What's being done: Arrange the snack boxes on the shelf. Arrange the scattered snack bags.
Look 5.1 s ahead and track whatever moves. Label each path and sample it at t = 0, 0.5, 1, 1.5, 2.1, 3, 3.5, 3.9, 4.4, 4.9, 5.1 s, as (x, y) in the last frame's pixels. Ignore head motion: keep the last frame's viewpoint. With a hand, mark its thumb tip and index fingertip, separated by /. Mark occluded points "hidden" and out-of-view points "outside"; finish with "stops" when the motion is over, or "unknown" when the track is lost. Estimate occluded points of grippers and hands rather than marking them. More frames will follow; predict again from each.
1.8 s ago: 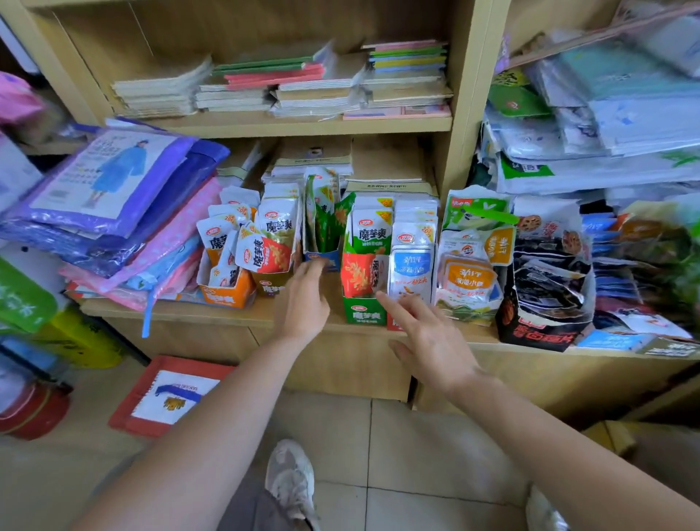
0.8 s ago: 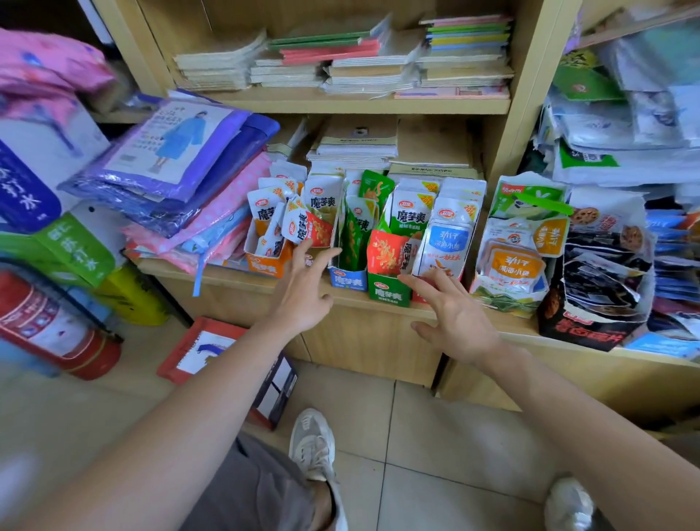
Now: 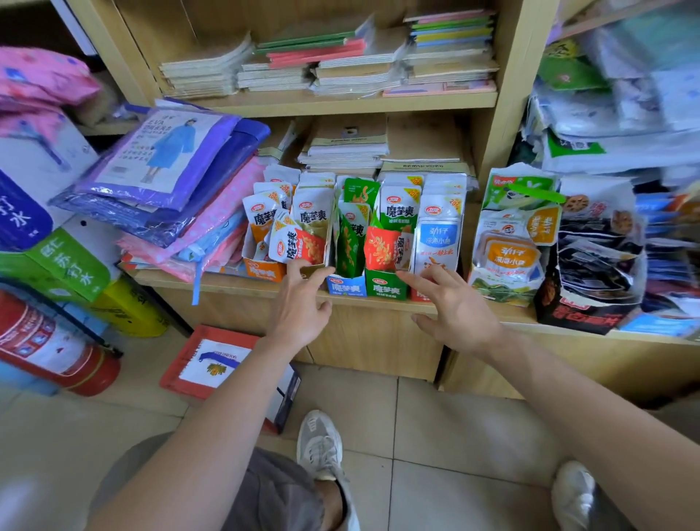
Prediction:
bunch of orange-and-white snack packets: (507, 257) (507, 257) (507, 257) (507, 257) (506, 257) (562, 248) (593, 246) outside outside outside outside
red-and-white konjac snack packet: hidden hidden hidden hidden hidden hidden hidden outside outside (683, 277) (682, 275)
left hand: (329, 301)/(330, 267) (446, 297)/(451, 281) (487, 289)/(490, 267) (470, 286)/(476, 271) (402, 259)/(394, 222) (515, 244)/(508, 215) (581, 257)/(581, 237) (692, 260)/(691, 199) outside (690, 288)/(660, 264) (682, 285)/(657, 262)
right hand: (414, 316)/(404, 269) (548, 309)/(571, 283) (604, 306)/(603, 295) (614, 289)/(616, 273) (505, 272)/(501, 234) (576, 231)/(588, 219) (619, 241)/(621, 219) outside outside outside outside

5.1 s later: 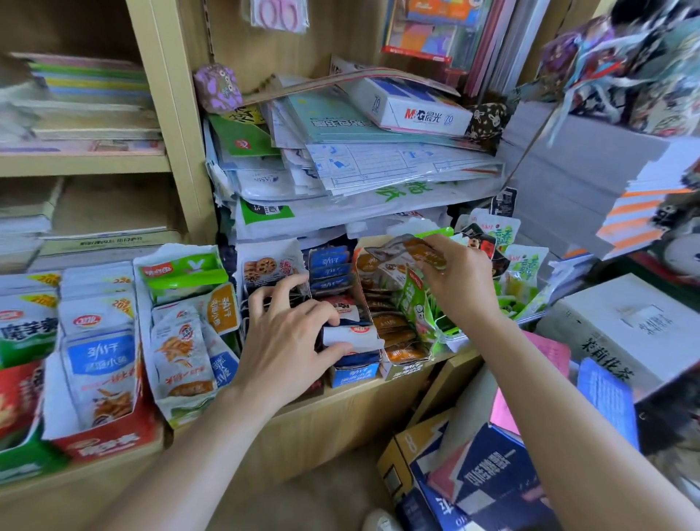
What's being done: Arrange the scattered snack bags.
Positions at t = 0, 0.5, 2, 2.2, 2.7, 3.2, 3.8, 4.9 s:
bunch of orange-and-white snack packets: (401, 255) (385, 262) (385, 262) (385, 262) (385, 262) hidden hidden hidden
green seaweed snack packet: hidden hidden (416, 285) (419, 286) (466, 222) (465, 249) (357, 216) outside
green seaweed snack packet: (418, 304) (418, 304) (429, 301) (432, 303) (488, 275) (496, 303) (498, 248) (199, 292)
red-and-white konjac snack packet: (352, 336) (351, 337) (369, 348) (369, 348) (369, 348) (369, 348) (369, 348) hidden
left hand: (353, 347)/(333, 328) (354, 349)/(332, 320) (379, 297)/(380, 278) (383, 297)/(379, 280) (411, 268)/(383, 230) (459, 290)/(459, 278) (360, 215)/(347, 230) outside
right hand: (421, 260)/(422, 238) (410, 266)/(412, 241) (430, 276)/(425, 268) (431, 265)/(426, 274) (512, 243)/(509, 239) (521, 260)/(510, 255) (513, 256)/(514, 248) (226, 281)/(257, 290)

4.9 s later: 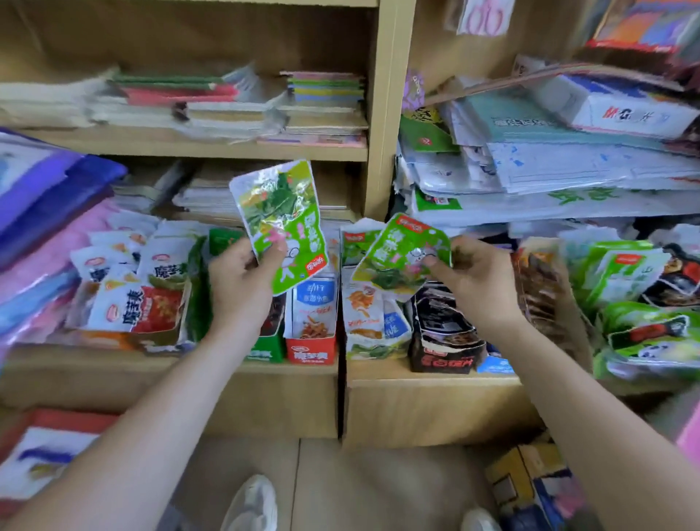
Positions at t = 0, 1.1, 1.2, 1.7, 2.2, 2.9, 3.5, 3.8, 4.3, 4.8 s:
green seaweed snack packet: (281, 224) (351, 211) (363, 220) (381, 238) (367, 240) (369, 245) (365, 227) (367, 247) (366, 297) (366, 305)
green seaweed snack packet: (400, 256) (381, 232) (382, 243) (388, 239) (370, 243) (367, 248) (367, 226) (368, 249) (369, 304) (367, 341)
orange-and-white fish snack packet: (363, 309) (363, 309) (363, 309) (363, 309) (363, 309) (353, 311) (377, 278) (450, 245) (476, 248) (458, 258)
orange-and-white fish snack packet: (399, 280) (399, 280) (399, 280) (399, 280) (399, 280) (392, 282) (385, 283) (462, 269) (484, 281) (467, 289)
blue-and-white fish snack packet: (394, 324) (394, 324) (394, 324) (394, 324) (394, 324) (379, 338) (398, 299) (444, 278) (464, 280) (447, 288)
left hand: (285, 241)/(286, 249) (341, 231)/(342, 226) (350, 235)/(347, 234) (375, 234)/(356, 186) (350, 228)/(342, 228) (350, 227)/(341, 226) (349, 229)/(341, 229) (353, 229)/(346, 216) (358, 320)/(362, 301) (370, 350)/(368, 315)
right hand: (422, 252)/(438, 265) (397, 234)/(409, 231) (399, 239)/(407, 222) (403, 235)/(401, 233) (379, 289)/(400, 262) (350, 314)/(379, 296) (388, 268)/(391, 267) (461, 247)/(466, 242) (489, 251)/(494, 244) (471, 257)/(476, 250)

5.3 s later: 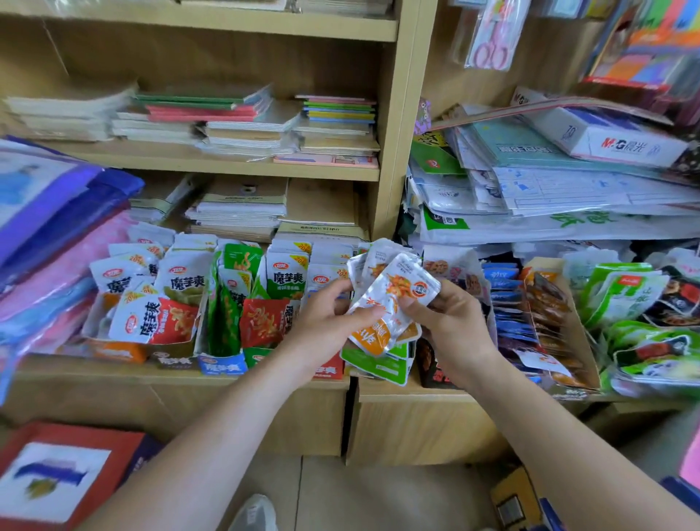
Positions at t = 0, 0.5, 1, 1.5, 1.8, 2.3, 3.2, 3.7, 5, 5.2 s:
orange-and-white fish snack packet: (390, 304) (404, 297) (617, 261) (567, 299) (575, 278) hidden hidden hidden hidden hidden
orange-and-white fish snack packet: (394, 317) (376, 299) (472, 306) (495, 300) (510, 311) (550, 299) (565, 279) (565, 279) hidden hidden
blue-and-white fish snack packet: (370, 279) (365, 283) (452, 294) (460, 293) (470, 301) (483, 301) (471, 328) (479, 311) (509, 276) (513, 280)
blue-and-white fish snack packet: hidden hidden hidden hidden hidden (483, 310) (522, 293) (519, 303) (513, 317) (536, 316)
red-and-white konjac snack packets: hidden hidden hidden hidden hidden hidden hidden hidden (525, 336) (551, 323)
left hand: (382, 310)/(375, 289) (389, 294)/(385, 284) (470, 292)/(462, 283) (480, 298)/(467, 282) (489, 304)/(477, 286) (478, 300)/(477, 280) (464, 323)/(470, 313) (478, 316)/(484, 302) (489, 306)/(498, 282) (493, 306)/(501, 293)
right hand: (403, 300)/(402, 288) (421, 289)/(420, 278) (638, 270)/(630, 272) (581, 296)/(584, 293) (525, 310)/(530, 302) (574, 317)/(566, 313) (545, 293)/(534, 286) (534, 327)/(525, 307) (531, 343)/(519, 321) (546, 321)/(539, 309)

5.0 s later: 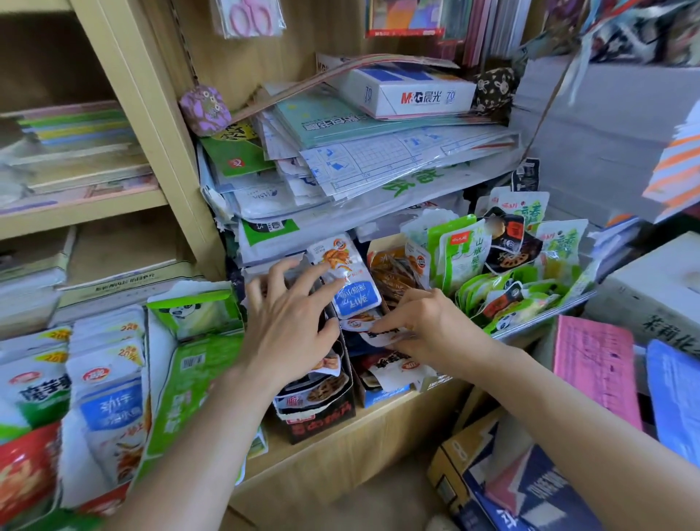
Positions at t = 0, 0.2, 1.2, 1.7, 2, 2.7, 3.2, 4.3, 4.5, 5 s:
blue-and-white fish snack packet: (345, 276) (349, 279) (360, 297) (355, 268) (366, 298) hidden hidden hidden hidden hidden
blue-and-white fish snack packet: (363, 321) (381, 314) (407, 267) (432, 249) (429, 254) (378, 278) (363, 278) stops
red-and-white konjac snack packets: (381, 337) (397, 316) (440, 290) (465, 271) (460, 275) (432, 281) (461, 277) (467, 281) (468, 285) (445, 326)
red-and-white konjac snack packet: (394, 370) (394, 370) (394, 370) (394, 370) (394, 370) (394, 370) (394, 370) (349, 337) (380, 349) (396, 334)
left hand: (334, 319)/(339, 285) (335, 318)/(347, 296) (354, 287)/(356, 275) (364, 244)/(358, 212) (379, 293)/(375, 287) (363, 261)/(364, 254) (351, 288)/(366, 280) (363, 350)/(364, 329) (369, 355)/(370, 344) (395, 318)/(397, 311)
right hand: (389, 343)/(369, 324) (392, 316)/(381, 305) (470, 268)/(458, 261) (495, 254)/(483, 247) (489, 258)/(476, 247) (458, 265)/(440, 251) (489, 262)/(475, 260) (502, 266)/(485, 255) (499, 270)/(485, 265) (425, 323)/(423, 285)

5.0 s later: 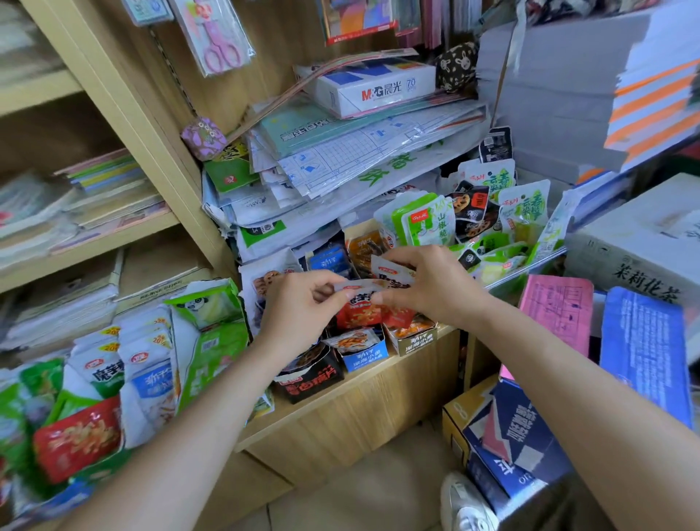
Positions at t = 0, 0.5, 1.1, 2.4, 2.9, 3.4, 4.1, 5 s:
red-and-white konjac snack packets: (394, 293) (404, 290) (407, 272) (209, 299) (124, 331) (175, 299) (167, 287) (173, 291)
red-and-white konjac snack packet: (358, 305) (380, 292) (383, 272) (60, 391) outside outside (131, 412) (145, 424)
left hand: (352, 291)/(353, 285) (364, 349)/(357, 317) (352, 340)/(350, 313) (12, 405)/outside outside outside (123, 382)/(128, 392) (134, 386)/(139, 393)
right hand: (372, 293)/(376, 261) (394, 258)/(398, 245) (415, 235)/(423, 247) (237, 262)/(238, 280) (154, 303)/(158, 323) (191, 284)/(196, 282) (192, 279)/(183, 278) (197, 282)/(188, 274)

